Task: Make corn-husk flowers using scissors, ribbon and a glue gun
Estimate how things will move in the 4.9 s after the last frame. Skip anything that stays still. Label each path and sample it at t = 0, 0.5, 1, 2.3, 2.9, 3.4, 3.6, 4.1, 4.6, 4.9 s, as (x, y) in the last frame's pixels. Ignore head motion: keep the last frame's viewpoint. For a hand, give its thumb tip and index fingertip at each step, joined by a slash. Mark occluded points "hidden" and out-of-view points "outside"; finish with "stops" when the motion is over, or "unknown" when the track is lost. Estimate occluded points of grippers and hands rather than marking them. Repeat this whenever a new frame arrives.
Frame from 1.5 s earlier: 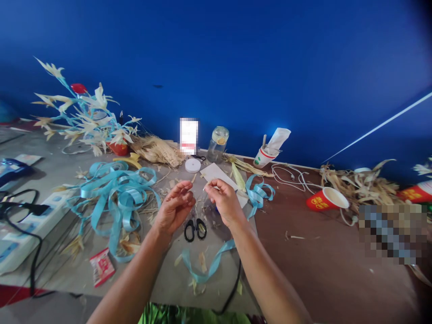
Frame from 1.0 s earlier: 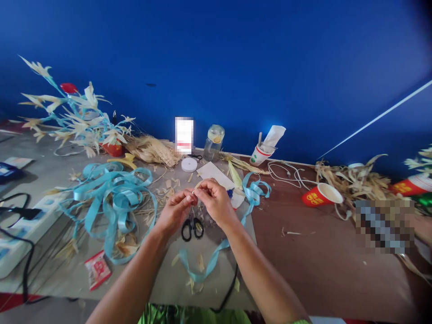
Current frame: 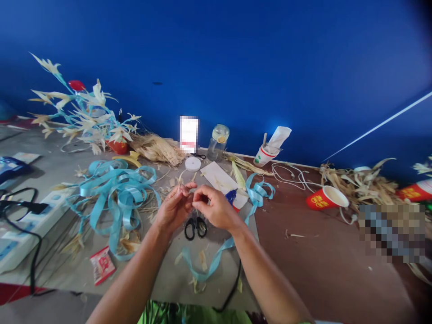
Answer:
small corn-husk strip: (182, 186) (187, 181) (196, 186) (201, 191) (197, 190) (197, 194) (191, 192) (202, 190) (198, 190) (197, 191)
left hand: (184, 191)/(185, 195) (187, 189)/(190, 193) (196, 195)/(199, 197) (201, 195)/(201, 192) (195, 195)/(197, 193) (191, 196)/(194, 197) (187, 192)/(187, 193) (199, 195)/(199, 191) stops
right hand: (197, 202)/(195, 204) (208, 184)/(205, 183) (198, 190)/(197, 190) (206, 184)/(207, 191) (200, 187)/(202, 196) (203, 186)/(206, 193) (213, 181)/(215, 188) (208, 183)/(210, 191) (200, 188)/(201, 196) (199, 188)/(199, 196)

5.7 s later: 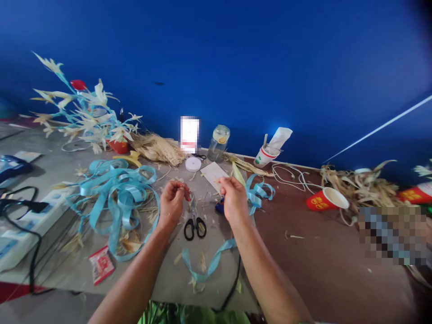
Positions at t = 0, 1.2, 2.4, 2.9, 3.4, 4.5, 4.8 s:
small corn-husk strip: (182, 184) hidden (190, 188) (193, 191) (176, 184) (178, 182) (186, 191)
left hand: (185, 187)/(183, 187) (196, 201)/(197, 203) (189, 187)/(186, 186) (195, 190)/(194, 192) (175, 184)/(176, 185) (176, 185)/(176, 185) (186, 185)/(186, 185)
right hand: (221, 176)/(222, 185) (212, 179)/(216, 185) (200, 192)/(195, 195) (197, 193)/(194, 198) (199, 199)/(199, 201) (194, 200)/(193, 203) (197, 193)/(194, 194)

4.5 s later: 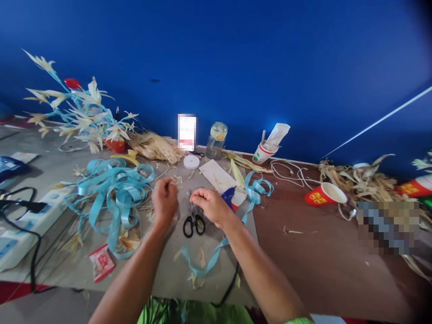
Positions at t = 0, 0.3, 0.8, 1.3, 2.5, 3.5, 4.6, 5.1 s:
small corn-husk strip: (176, 181) (184, 189) (192, 188) (172, 187) (176, 181) hidden hidden hidden
left hand: (174, 184)/(174, 183) (184, 183)/(183, 183) (193, 187)/(193, 192) (180, 184)/(180, 182) (175, 182)/(176, 182) (183, 187)/(183, 186) (184, 186)/(187, 182) (179, 187)/(180, 179)
right hand: (192, 198)/(191, 201) (195, 191)/(192, 192) (197, 187)/(195, 189) (202, 184)/(200, 186) (203, 186)/(199, 185) (235, 156)/(232, 158) (227, 164)/(228, 163) (193, 162)/(193, 163)

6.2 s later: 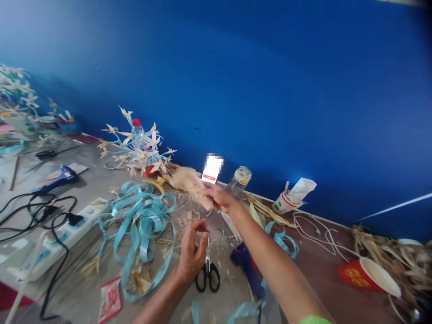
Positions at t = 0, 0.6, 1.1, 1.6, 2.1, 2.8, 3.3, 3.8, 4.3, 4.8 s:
tapered tan corn husk: (191, 185) (159, 198) (161, 201) (160, 201) (167, 193) (165, 202) stops
bundle of dried corn husks: (181, 178) (181, 178) (181, 178) (181, 178) (181, 178) (178, 177) (187, 178) (195, 203) stops
left hand: (205, 234)/(205, 224) (206, 240)/(209, 230) (204, 238)/(208, 229) (203, 240)/(203, 226) (202, 240)/(204, 228) (202, 238)/(209, 237) (193, 225)/(191, 216) (201, 222)/(198, 213) (207, 227)/(202, 216) (203, 224)/(198, 215)
right hand: (201, 192)/(194, 184) (169, 203)/(164, 194) (190, 184)/(188, 186) (165, 213)/(169, 211) (180, 198)/(176, 205) (175, 188)/(183, 177) (193, 188)/(197, 181) (204, 234)/(211, 212) (226, 223)/(221, 219) (218, 229)/(215, 221)

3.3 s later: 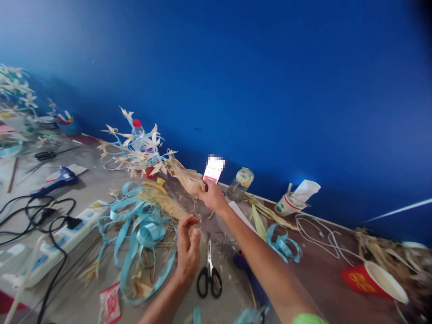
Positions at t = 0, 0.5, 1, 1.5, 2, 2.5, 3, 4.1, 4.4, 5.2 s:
bundle of dried corn husks: (189, 180) (199, 210) (204, 212) (202, 209) (190, 209) (189, 208) (211, 203) (205, 213) (203, 210) (185, 215)
left hand: (195, 229)/(193, 219) (203, 226)/(201, 216) (209, 231)/(205, 220) (205, 228)/(200, 219) (196, 224)/(191, 215) (198, 224)/(191, 212) (203, 224)/(201, 209) (202, 225)/(206, 216) (203, 226)/(204, 213) (200, 228)/(200, 225)
right hand: (195, 191)/(199, 183) (207, 238)/(213, 215) (229, 227)/(223, 223) (220, 233)/(218, 225) (216, 190)/(214, 179) (215, 193)/(210, 192) (212, 222)/(215, 215) (221, 229)/(216, 226) (209, 239)/(208, 230) (196, 245)/(192, 246)

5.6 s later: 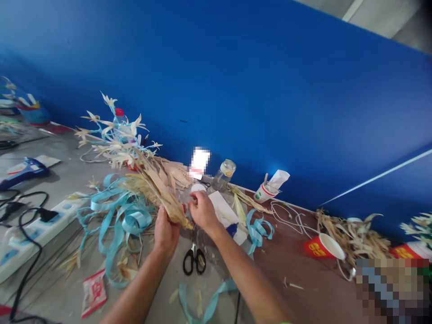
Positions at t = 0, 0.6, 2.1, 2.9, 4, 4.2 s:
bundle of dried corn husks: (165, 196) (161, 189) (174, 173) stops
pale cream corn husk: (180, 175) (176, 170) (200, 189) (176, 217) (184, 247) (183, 225)
broad whitish corn-husk leaf: hidden hidden hidden hidden (201, 210) (220, 198)
left hand: (164, 203)/(171, 199) (160, 206)/(156, 194) (184, 217)/(189, 203) (180, 209)/(187, 202) (187, 214)/(192, 204) (186, 212)/(189, 201)
right hand: (190, 201)/(188, 196) (186, 180)/(185, 177) (209, 188)/(208, 192) (196, 208)/(196, 201) (209, 195)/(212, 198) (228, 188)/(226, 185)

